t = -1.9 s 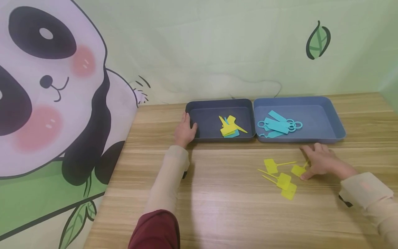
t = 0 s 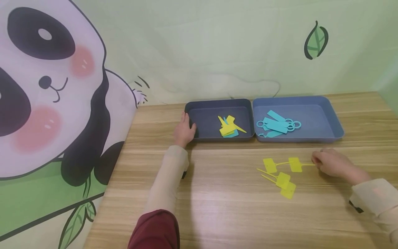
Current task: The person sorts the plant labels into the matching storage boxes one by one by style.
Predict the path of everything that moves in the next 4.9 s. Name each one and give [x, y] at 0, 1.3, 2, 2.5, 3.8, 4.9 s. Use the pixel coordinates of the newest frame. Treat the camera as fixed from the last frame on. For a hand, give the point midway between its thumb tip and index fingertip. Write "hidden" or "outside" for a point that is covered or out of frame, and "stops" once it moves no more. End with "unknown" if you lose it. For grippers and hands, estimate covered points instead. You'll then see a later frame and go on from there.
right hand: [305, 161] [283, 160] [272, 158] [261, 159] stops

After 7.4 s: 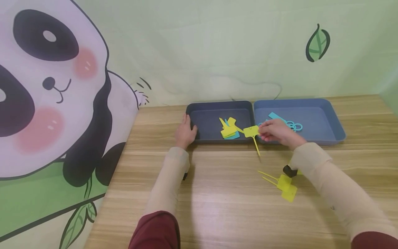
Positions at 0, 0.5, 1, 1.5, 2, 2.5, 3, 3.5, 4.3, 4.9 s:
yellow plant label: [251, 131] [242, 127] [236, 119] [235, 119] [233, 122] stops
right hand: [251, 130] [242, 126] [237, 118] [235, 117] [233, 122] [233, 124] [230, 121] [239, 131] [257, 155] [263, 163]

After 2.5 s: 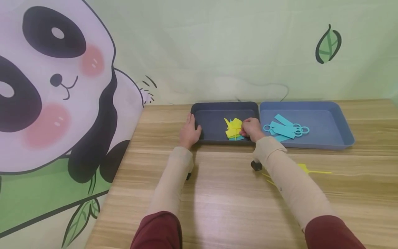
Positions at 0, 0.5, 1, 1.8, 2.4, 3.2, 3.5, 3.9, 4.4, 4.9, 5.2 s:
right hand: [237, 125] [235, 122] [244, 132] [261, 157] [268, 166] [277, 175] [277, 176] [278, 179] [280, 177] [282, 173] [282, 171]

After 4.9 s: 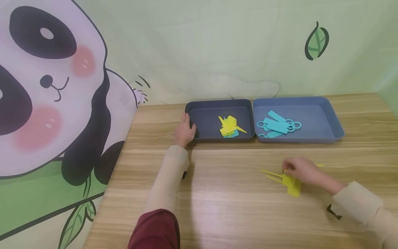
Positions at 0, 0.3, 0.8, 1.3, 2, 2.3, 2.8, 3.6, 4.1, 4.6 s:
yellow plant label: [289, 180] [288, 178] [276, 166] [261, 154] [245, 139] [240, 132] [235, 126] [230, 127] stops
right hand: [276, 168] [276, 166] [267, 156] [255, 146] [242, 134] [238, 129] [235, 124] [229, 125] stops

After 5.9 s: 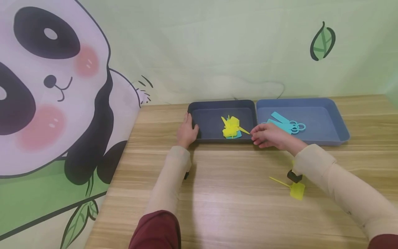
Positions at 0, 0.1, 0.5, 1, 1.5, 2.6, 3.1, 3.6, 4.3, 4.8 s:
yellow plant label: [297, 191] [297, 191] [297, 191] [297, 191] [297, 191] [298, 184] [298, 180] stops
right hand: [246, 134] [248, 137] [257, 147] [265, 160] [274, 168] [281, 175] [282, 172] [285, 171] [289, 165] [290, 166]

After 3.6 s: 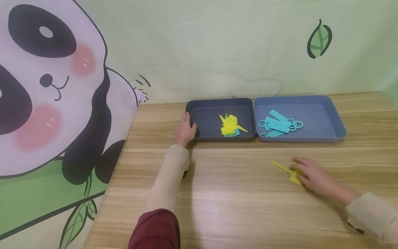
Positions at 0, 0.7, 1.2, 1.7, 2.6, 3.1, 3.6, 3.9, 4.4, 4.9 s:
right hand: [283, 168] [287, 163] [288, 163] [288, 164] [292, 165] [287, 166] [287, 167] [287, 167] [292, 167] [298, 168]

